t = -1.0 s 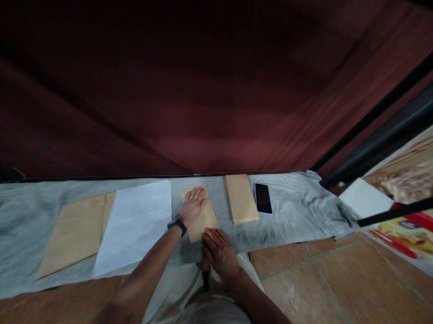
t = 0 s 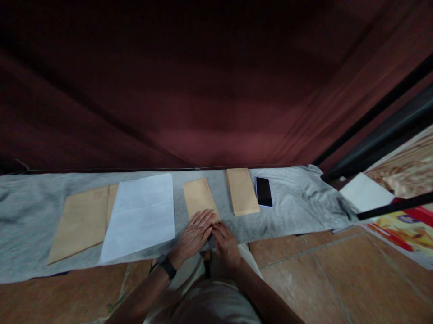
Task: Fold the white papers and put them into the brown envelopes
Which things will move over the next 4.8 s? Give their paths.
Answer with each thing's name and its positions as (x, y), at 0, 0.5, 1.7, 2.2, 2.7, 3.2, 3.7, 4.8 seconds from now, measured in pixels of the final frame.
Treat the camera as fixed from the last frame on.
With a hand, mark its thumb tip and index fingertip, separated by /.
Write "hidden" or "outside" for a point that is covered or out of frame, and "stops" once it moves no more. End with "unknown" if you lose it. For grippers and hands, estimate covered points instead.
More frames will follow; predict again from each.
small brown envelope: (201, 202) (200, 202) (200, 203) (200, 202) (187, 196) (185, 210) (191, 210) (206, 206)
left hand: (210, 230)/(216, 217) (209, 247)/(209, 227) (202, 251)/(198, 231) (200, 234)/(200, 229) (199, 218)/(199, 219) (204, 229)/(205, 228) (201, 229)/(200, 237) (215, 233)/(212, 232)
right hand: (216, 238)/(208, 230) (211, 239)/(206, 226) (219, 234)/(215, 222) (223, 226)/(218, 218) (213, 222)/(211, 211) (208, 239)/(200, 223) (216, 234)/(204, 223) (221, 226)/(217, 229)

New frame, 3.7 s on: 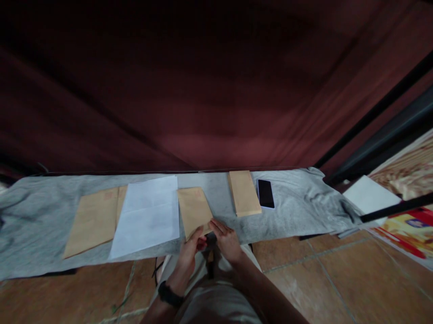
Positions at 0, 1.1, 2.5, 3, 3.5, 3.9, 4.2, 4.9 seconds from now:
small brown envelope: (195, 211) (209, 206) (242, 192) stops
white paper sheet: (149, 213) (149, 213) (149, 213) (149, 213) (149, 213) (148, 212) (153, 212) (193, 216)
left hand: (204, 228)/(204, 236) (219, 233)/(215, 232) (241, 208)/(235, 207) (237, 209)/(236, 205) (223, 218)/(224, 212) (172, 241)/(155, 231) (168, 245)/(165, 233) (201, 248)/(214, 237)
right hand: (219, 234)/(207, 223) (223, 225)/(220, 229) unknown

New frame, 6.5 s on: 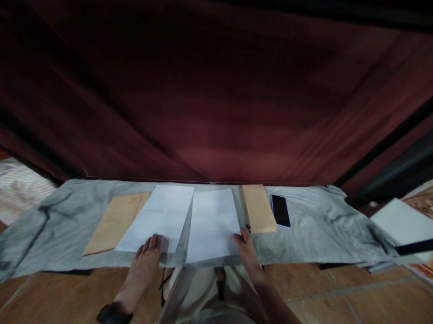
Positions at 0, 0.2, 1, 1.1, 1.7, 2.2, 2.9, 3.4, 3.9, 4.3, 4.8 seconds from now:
white paper sheet: (214, 221) (216, 222) (216, 219) (216, 218) (218, 218) (218, 219) (218, 220) (220, 230) (219, 227) (217, 227) (216, 222)
left hand: (151, 256)/(163, 241) (177, 253)/(185, 236) (225, 225)/(225, 213) (221, 221)/(219, 209) (220, 246)/(222, 229) (206, 259)/(207, 239) (193, 262)/(210, 247) (193, 257)/(198, 249) (194, 251)/(193, 253) (195, 239)/(191, 247) (194, 226)/(193, 230)
right hand: (233, 233)/(234, 232) (235, 233)/(236, 231) (229, 244)/(229, 229) (228, 245)/(229, 229) (228, 244)/(228, 229) (230, 254)/(230, 236) (228, 263)/(222, 248) (243, 257)/(235, 254) (239, 249)/(233, 247) (239, 238)/(236, 242) (237, 227)/(238, 227)

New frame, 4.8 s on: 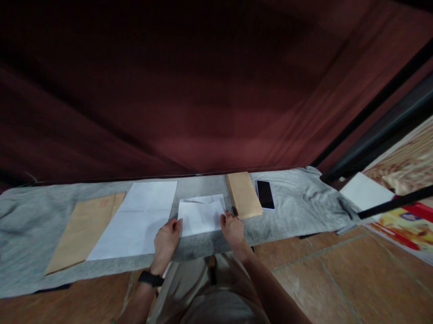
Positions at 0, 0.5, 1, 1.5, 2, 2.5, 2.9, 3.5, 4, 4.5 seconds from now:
left hand: (179, 221)/(179, 226) (181, 215)/(178, 218) (181, 215)/(177, 217) (184, 213)/(182, 210) (200, 212)/(196, 202) (195, 215)/(194, 203) (192, 213)/(185, 203) (190, 214)/(182, 204) (190, 217)/(183, 205) (209, 212)/(204, 200)
right hand: (224, 216)/(225, 215) (223, 210)/(225, 205) (210, 216)/(211, 203) (204, 221)/(205, 209) (207, 219)/(207, 208) (198, 213)/(200, 202) (210, 210)/(214, 199) (205, 228)/(206, 214) (214, 228)/(219, 213) (215, 228)/(219, 213)

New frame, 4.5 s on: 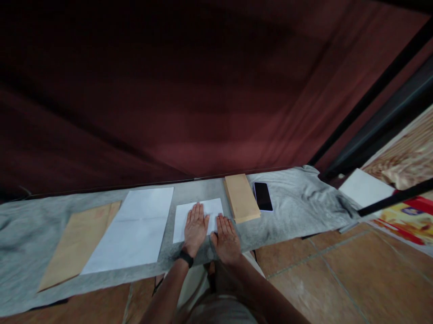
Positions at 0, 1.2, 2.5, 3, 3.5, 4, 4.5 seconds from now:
white paper sheet: (200, 220) (200, 219) (198, 220) (199, 203) (200, 225) stops
left hand: (206, 217)/(202, 205) (190, 222)/(183, 210) (183, 231)/(180, 236) (181, 224)/(184, 221) (190, 232)/(184, 224) unknown
right hand: (213, 233)/(217, 217) (208, 218)/(214, 205) (215, 237)/(221, 220) (209, 222)/(203, 215) (215, 230)/(213, 231) (200, 239)/(197, 227) (205, 235)/(204, 222)

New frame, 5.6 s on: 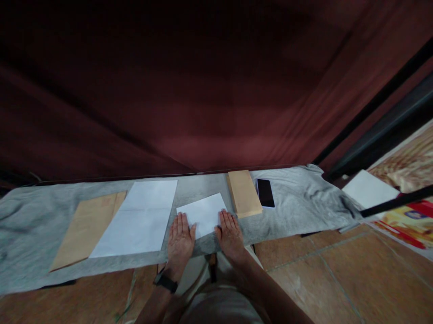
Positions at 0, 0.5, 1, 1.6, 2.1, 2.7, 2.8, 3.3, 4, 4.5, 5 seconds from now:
white paper sheet: (202, 216) (203, 216) (201, 220) (206, 190) (207, 221) (202, 231) (202, 231) (205, 228) (202, 220) (200, 217) (200, 216)
left hand: (195, 226)/(186, 215) (193, 216)/(192, 205) (205, 206)/(203, 201) (193, 192)/(190, 193) (193, 229)/(194, 230) (180, 253)/(196, 243) (181, 256)/(197, 246) (186, 251)/(200, 242) (187, 231)/(188, 235) (186, 224)/(185, 227) (185, 220)/(183, 223)
right hand: (217, 228)/(219, 213) (223, 233)/(228, 217) (227, 238)/(230, 221) (225, 220)/(228, 207) (224, 223)/(226, 212) (224, 240)/(213, 236) (222, 243)/(212, 240) (229, 241)/(216, 236) (219, 219)/(217, 213) (216, 211)/(216, 207) (214, 209)/(215, 204)

